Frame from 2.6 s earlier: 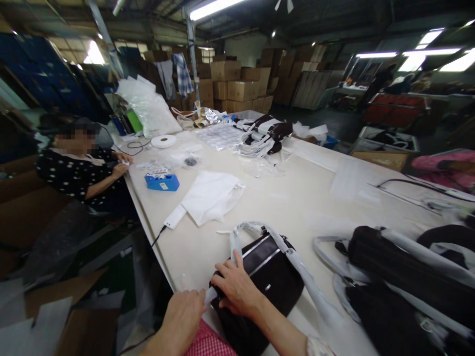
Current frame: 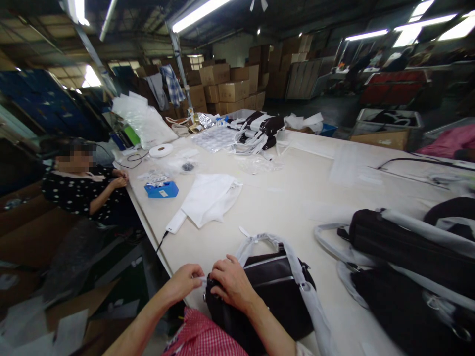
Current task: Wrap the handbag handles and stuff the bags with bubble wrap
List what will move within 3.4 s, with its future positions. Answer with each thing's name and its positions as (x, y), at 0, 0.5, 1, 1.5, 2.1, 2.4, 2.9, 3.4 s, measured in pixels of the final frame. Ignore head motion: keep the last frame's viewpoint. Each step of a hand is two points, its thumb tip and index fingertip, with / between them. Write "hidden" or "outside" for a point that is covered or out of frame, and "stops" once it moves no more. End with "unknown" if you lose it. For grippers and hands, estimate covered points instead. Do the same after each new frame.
small white wrapping strip: (202, 281) (205, 284) (208, 286) (208, 286) (207, 286) (205, 293) (207, 294) (210, 288)
left hand: (199, 286)/(203, 286) (202, 282)/(208, 280) (203, 290)/(209, 284) (206, 286)/(210, 285) (206, 290)/(210, 293) (215, 282)/(206, 296) (216, 280)/(206, 295) (214, 284)/(209, 289)
right hand: (209, 293)/(210, 281) (211, 300)/(209, 279) (211, 292)/(211, 282) (214, 294)/(211, 278) (212, 290)/(211, 285) (210, 289)/(212, 288) (208, 298)/(208, 292) (214, 286)/(212, 288)

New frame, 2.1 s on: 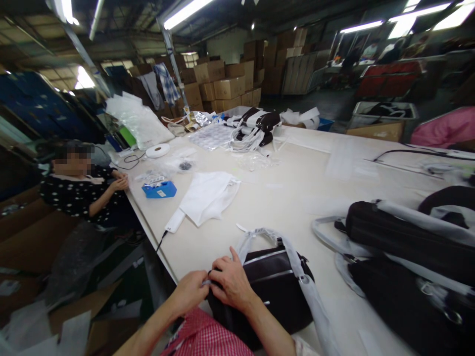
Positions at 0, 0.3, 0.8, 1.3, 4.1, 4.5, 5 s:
black handbag with white-wrapped handles: (263, 293) (262, 293) (263, 292) (264, 292) (261, 294) (249, 292) (244, 289)
small white wrapping strip: (206, 283) (205, 290) (207, 291) (210, 285) (216, 278) (210, 284) (210, 282)
left hand: (205, 287)/(209, 289) (215, 279)/(206, 292) (216, 277)/(205, 292) (213, 280)/(208, 286) (220, 279)/(215, 289) (213, 278)/(211, 293) (210, 279)/(210, 292)
right hand: (211, 287)/(210, 282) (209, 286)/(211, 284) (207, 295)/(208, 289) (213, 282)/(211, 285) outside (209, 280)/(208, 289) (205, 278)/(212, 272)

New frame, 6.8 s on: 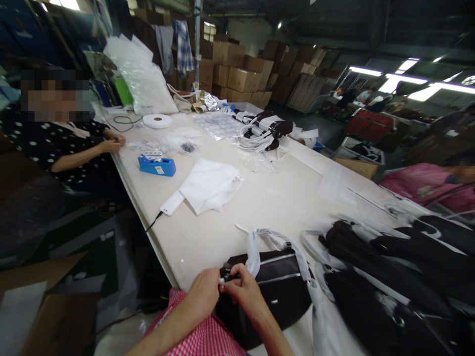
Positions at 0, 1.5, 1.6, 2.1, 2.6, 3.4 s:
small white wrapping strip: (222, 282) (224, 287) (225, 287) (227, 295) hidden hidden
left hand: (217, 283)/(221, 290) (219, 283)/(223, 291) (220, 284)/(223, 290) (221, 292)/(224, 296) unknown
right hand: (225, 285)/(233, 277) (242, 305)/(242, 310) (232, 300)/(235, 312) (216, 306)/(223, 322) (216, 311)/(223, 322) (223, 297)/(207, 311)

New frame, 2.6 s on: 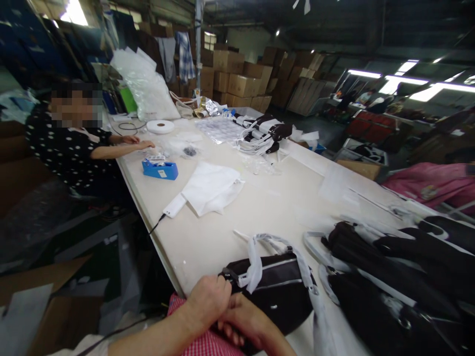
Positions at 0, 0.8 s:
right hand: (217, 308)/(224, 319) (224, 296)/(208, 309)

